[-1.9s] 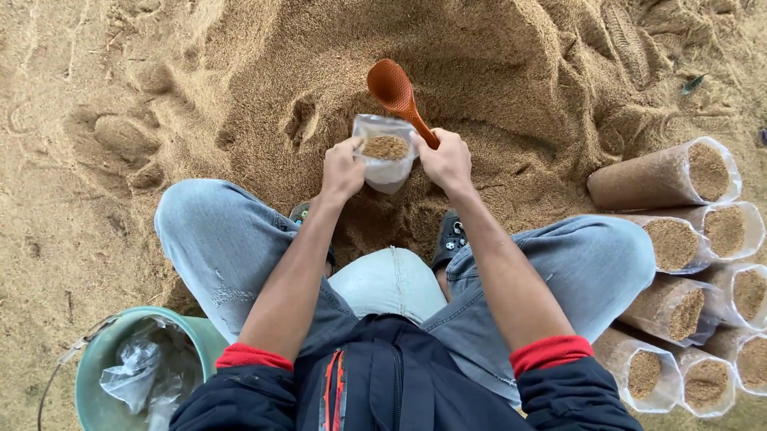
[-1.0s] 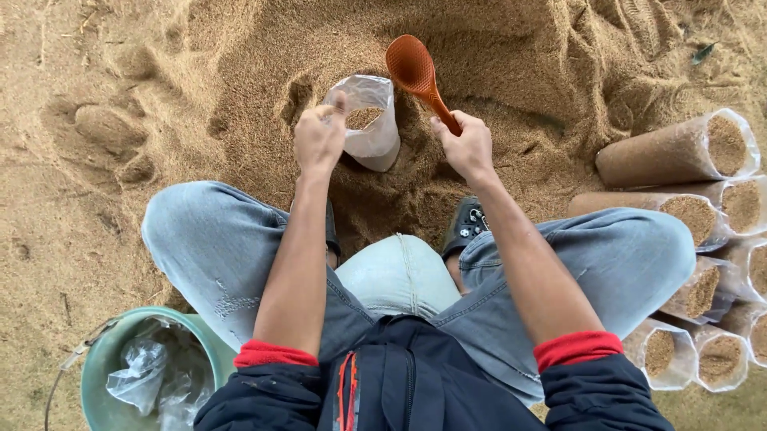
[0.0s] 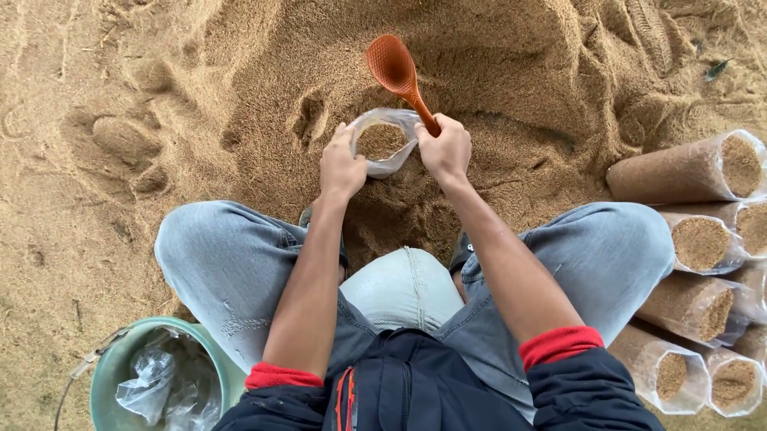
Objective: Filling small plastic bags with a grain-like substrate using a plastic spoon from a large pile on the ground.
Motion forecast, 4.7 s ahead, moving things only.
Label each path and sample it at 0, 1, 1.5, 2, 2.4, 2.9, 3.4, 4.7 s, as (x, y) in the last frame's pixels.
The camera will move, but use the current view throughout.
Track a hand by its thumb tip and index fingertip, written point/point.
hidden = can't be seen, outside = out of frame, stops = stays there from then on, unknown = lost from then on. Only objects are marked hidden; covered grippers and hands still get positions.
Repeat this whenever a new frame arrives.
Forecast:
orange plastic spoon: (403, 81) (446, 71) (474, 165) (445, 170) (446, 115) (473, 101) (433, 177) (428, 113)
left hand: (357, 160)/(355, 131) (357, 152)/(359, 124) (368, 143)/(365, 139) (380, 97)/(383, 86) (369, 103)/(359, 103) (333, 143)/(331, 133) (323, 165)/(324, 151) (351, 141)/(341, 142)
right hand: (418, 129)/(421, 136) (460, 113)/(454, 108) (484, 187)/(479, 185) (454, 177)/(450, 192) (463, 132)/(463, 152) (477, 141)/(479, 128) (441, 209)/(439, 196) (448, 129)/(449, 135)

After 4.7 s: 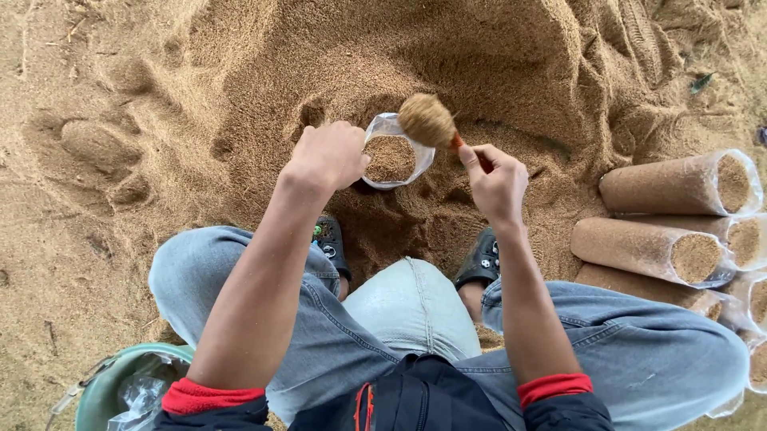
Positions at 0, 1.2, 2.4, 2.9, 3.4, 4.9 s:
orange plastic spoon: (442, 132) (435, 197) (478, 107) (462, 170) (441, 168) (425, 204)
left hand: (363, 161)/(351, 161) (350, 144)/(360, 152) (367, 124)/(352, 147) (348, 132)/(341, 158) (360, 136)/(349, 161) (364, 137)/(346, 163)
right hand: (463, 149)/(463, 155) (446, 219)/(438, 209) (491, 139)/(488, 139) (469, 196)/(466, 193) (450, 181)/(447, 181) (430, 222)/(428, 219)

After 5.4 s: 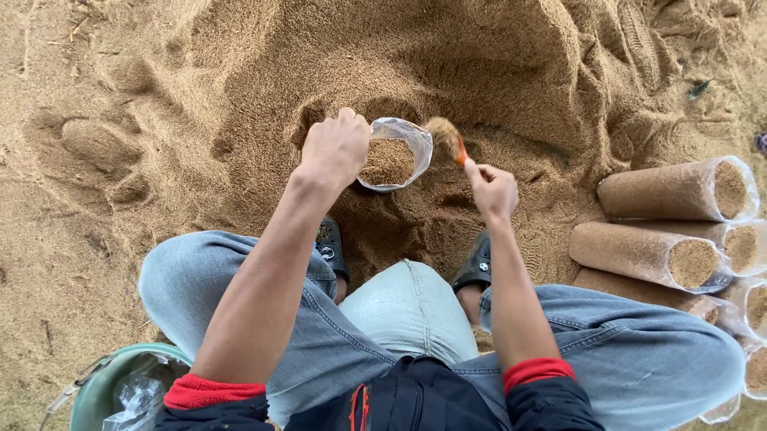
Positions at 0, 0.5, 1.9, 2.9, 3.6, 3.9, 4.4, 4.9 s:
orange plastic spoon: (454, 148) (426, 135) (462, 140) (475, 156) (420, 208) (410, 219) (452, 188) (429, 142)
left hand: (366, 136)/(356, 141) (375, 120)/(358, 136) (380, 109)/(357, 133) (377, 137)/(343, 156) (378, 144)/(351, 158) (377, 156)/(352, 162) (352, 152)/(351, 158) (370, 151)/(359, 160)
right hand: (465, 166)/(464, 172) (447, 151)/(454, 151) (474, 160)/(480, 173) (477, 191)/(475, 175) (436, 231)/(436, 223) (419, 236)/(417, 229) (465, 209)/(462, 204) (456, 168)/(454, 160)

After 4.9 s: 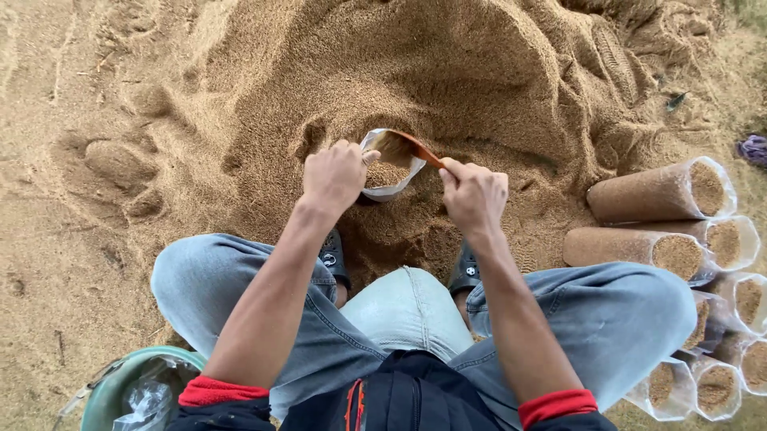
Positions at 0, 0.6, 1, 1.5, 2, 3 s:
orange plastic spoon: (417, 148) (355, 134) (318, 214) (318, 194) (324, 169) (324, 191)
left hand: (362, 157)/(353, 167) (369, 160)/(376, 160) (319, 231)/(316, 232) (317, 209)/(327, 212) (323, 194)/(337, 196) (329, 210)/(335, 214)
right hand: (442, 171)/(440, 164) (379, 197)/(366, 173) (395, 178)/(385, 162) (414, 170)/(410, 157) (423, 178)/(415, 163) (417, 184)/(410, 160)

